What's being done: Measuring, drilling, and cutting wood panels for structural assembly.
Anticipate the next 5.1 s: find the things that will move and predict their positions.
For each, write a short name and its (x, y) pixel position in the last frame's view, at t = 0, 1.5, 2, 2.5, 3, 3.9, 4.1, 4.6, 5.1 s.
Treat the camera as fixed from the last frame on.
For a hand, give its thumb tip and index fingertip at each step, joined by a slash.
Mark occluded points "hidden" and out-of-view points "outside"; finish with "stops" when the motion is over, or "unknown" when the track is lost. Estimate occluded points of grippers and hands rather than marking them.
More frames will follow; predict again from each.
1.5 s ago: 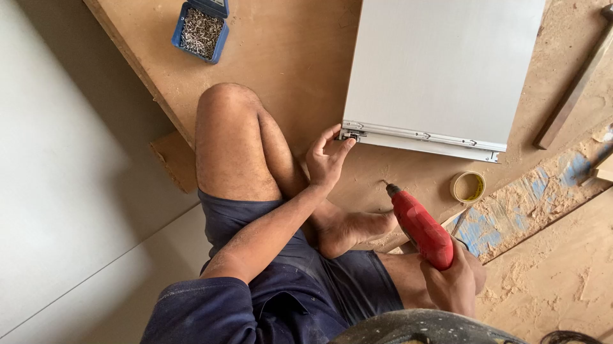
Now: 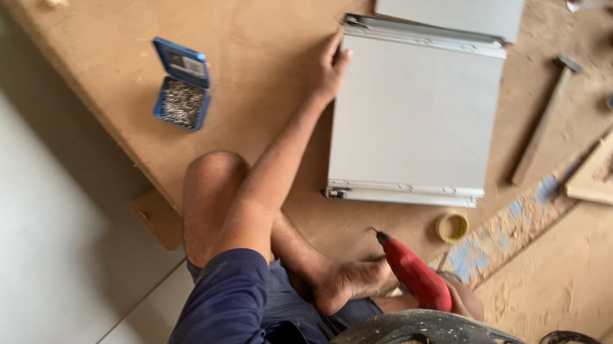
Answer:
red electric drill: (418, 274) (461, 301) (462, 304) (462, 307) (463, 310) (467, 309) (469, 313) (457, 317) (447, 315)
white drawer panel with grey metal sides: (416, 113) (414, 107) (388, 124) stops
small bunch of screws: hidden hidden hidden hidden (181, 101) (322, 215) (338, 224) (343, 227) (343, 227)
small metal screw: hidden hidden hidden hidden hidden hidden hidden (373, 232) (391, 233)
left hand: (348, 49)/(339, 26) (442, 199)/(473, 183) (370, 205)/(397, 187) (191, 111)/(189, 100) (190, 114)/(189, 106) (336, 224)/(335, 221) (355, 235)/(354, 230) (372, 236)/(373, 231) (387, 233)/(390, 228)
right hand: (420, 327)/(431, 298) (443, 331)/(448, 309) unknown

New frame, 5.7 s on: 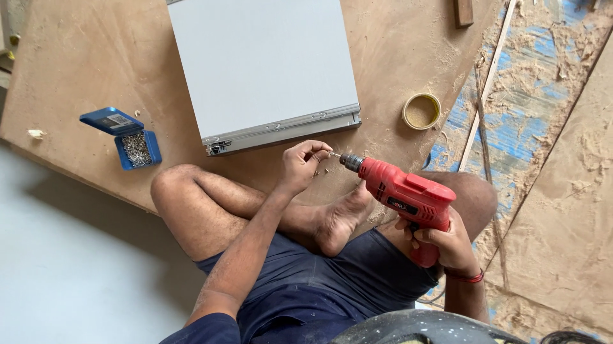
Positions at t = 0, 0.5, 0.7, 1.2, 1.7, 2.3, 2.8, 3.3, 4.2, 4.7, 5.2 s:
red electric drill: (407, 195) (408, 165) (387, 153) (368, 143) (352, 134) (338, 122) (334, 119) (333, 121) (335, 130) (415, 204) (380, 219)
small metal screw: (331, 154) (342, 126) (335, 126) (329, 126) (323, 122) (320, 120) hidden hidden (316, 119) (316, 119) hidden
left hand: (325, 152)/(329, 148) (297, 106)/(304, 106) (333, 81)/(339, 74) (361, 119)/(343, 92) (356, 122)/(343, 103) (357, 125)/(351, 108) (360, 120)/(358, 106) (358, 121)/(361, 105) (319, 65)/(321, 65) (319, 177)/(318, 171) (306, 166)/(313, 165)
right hand: (421, 235)/(407, 205) (415, 208)/(413, 177) (400, 194)/(399, 164) (380, 177)/(383, 147) (367, 164)/(366, 118) (354, 145)/(348, 100) (351, 139)/(344, 97) (357, 135)/(340, 94) (365, 148)/(343, 104) (409, 247)/(411, 211) (385, 259)/(387, 226)

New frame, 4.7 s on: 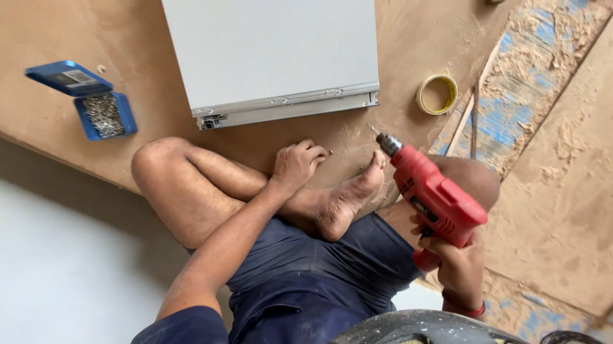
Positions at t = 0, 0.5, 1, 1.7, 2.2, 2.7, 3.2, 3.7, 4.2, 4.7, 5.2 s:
red electric drill: (437, 199) (396, 210) (380, 192) (329, 134) (324, 126) (317, 118) (312, 106) (308, 101) (296, 109) (397, 68) (436, 58)
white drawer panel with grey metal sides: (274, 53) (274, 53) (274, 53) (274, 53) (274, 53) (274, 53) (274, 53) (274, 53) (274, 53) (268, 49) (267, 7)
small metal screw: (323, 156) (325, 155) (297, 142) (258, 102) (255, 101) (253, 99) (241, 94) (237, 93) (231, 92) hidden hidden
left hand: (324, 159)/(323, 152) (316, 149)/(323, 148) (287, 138)/(297, 136) (271, 112)/(277, 99) (269, 112)/(276, 98) (270, 112)/(277, 97) (275, 119)/(287, 108) (272, 114)/(294, 118) (277, 114)/(297, 120) stops
right hand: (428, 242)/(431, 205) (399, 252)/(402, 218) (380, 233)/(381, 200) (338, 163)/(332, 112) (332, 152)/(324, 99) (322, 140)/(313, 88) (319, 124)/(307, 69) (312, 109)/(298, 63) (305, 98)/(275, 69) (388, 116)/(389, 57) (429, 89)/(423, 71)

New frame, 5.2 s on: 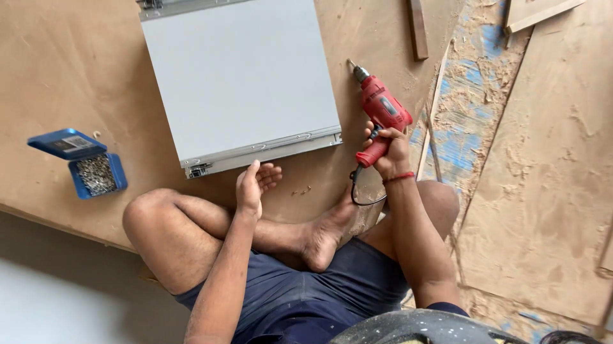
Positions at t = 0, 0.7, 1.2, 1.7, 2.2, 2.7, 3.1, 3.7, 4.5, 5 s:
white drawer panel with grey metal sides: (241, 81) (253, 77) (235, 79) (226, 79) (235, 82) (253, 80) (260, 67) (235, 61) (207, 49) (242, 57)
yellow adhesive tape roll: (408, 136) (408, 136) (408, 136) (416, 168) (434, 34) outside stops
left hand: (255, 162)/(271, 168) (175, 120)/(177, 131) (173, 123)/(177, 137) (173, 121)/(165, 137) (173, 116)/(168, 132) (174, 118)/(177, 133) (182, 127)/(185, 134) (185, 124)/(201, 131) (185, 126)/(201, 130) (171, 78)/(179, 58)
right hand: (382, 133)/(375, 119) (339, 137)/(344, 125) (466, 133)/(459, 133) (405, 180)/(413, 172) (451, 78)/(460, 65) (339, 142)/(335, 136) (335, 206)/(341, 155) (292, 215)/(283, 159) (283, 206)/(237, 157) (272, 218)/(251, 181)

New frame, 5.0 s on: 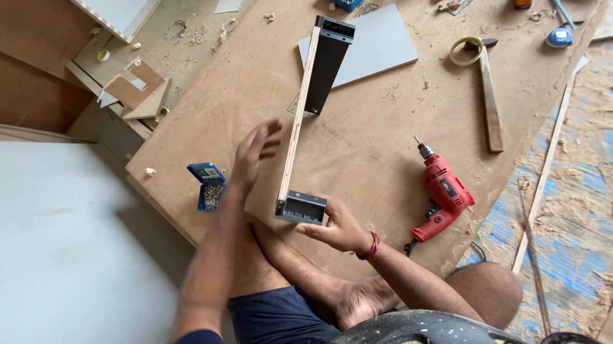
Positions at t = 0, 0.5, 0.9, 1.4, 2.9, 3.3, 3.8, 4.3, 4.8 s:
white drawer panel with grey metal sides: (302, 119) (297, 126) (280, 166) (300, 186) (319, 138) (334, 102) (322, 120) (314, 142) (312, 143)
small blue tape measure: (559, 38) (559, 38) (559, 38) (559, 38) (559, 38) (572, 38) (543, 68) (405, 249) (351, 257)
light blue pencil: (564, 13) (564, 13) (564, 13) (564, 13) (564, 13) (564, 13) (549, 24) (404, 212) (397, 221)
left hand: (265, 130)/(277, 122) (287, 106)/(284, 106) (241, 171)/(236, 166) (291, 211)/(289, 208) (364, 150)/(361, 133) (372, 154)/(367, 134) (368, 153)/(364, 132) (355, 206)/(356, 187) (347, 268)/(346, 257)
right hand: (299, 231)/(293, 202) (303, 214)/(306, 192) (311, 211)/(316, 193) (358, 239)/(355, 221) (505, 108)/(503, 101) (584, 33)/(599, 20) (536, 62)/(535, 60) (407, 236)/(405, 227) (354, 258)/(352, 242)

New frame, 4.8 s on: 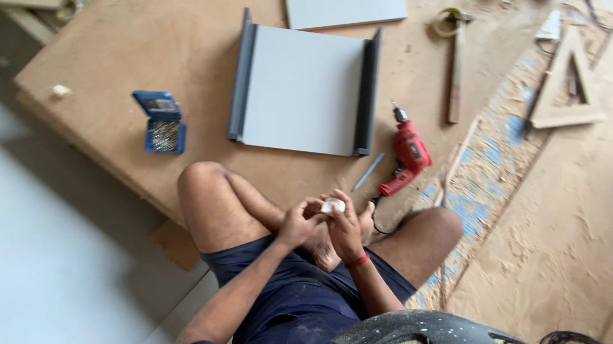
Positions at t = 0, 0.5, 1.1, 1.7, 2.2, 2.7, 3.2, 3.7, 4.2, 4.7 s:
small blue tape measure: (332, 206) (376, 210) (425, 145) (396, 140) (364, 132) (345, 132) (337, 132) stops
left hand: (326, 216)/(324, 206) (285, 173)/(288, 164) (258, 130)/(259, 129) (255, 138)/(255, 140) (258, 139)/(257, 141) (259, 140)/(260, 141) (263, 142)/(263, 142) stops
right hand: (337, 207)/(334, 193) (366, 214)/(368, 204) (415, 150)/(419, 148) (394, 156)/(395, 159) (369, 131)/(377, 139) (361, 143)/(371, 144) (358, 140)/(366, 141) (360, 141)/(367, 142) (354, 142)/(361, 142) (358, 136)/(364, 139)

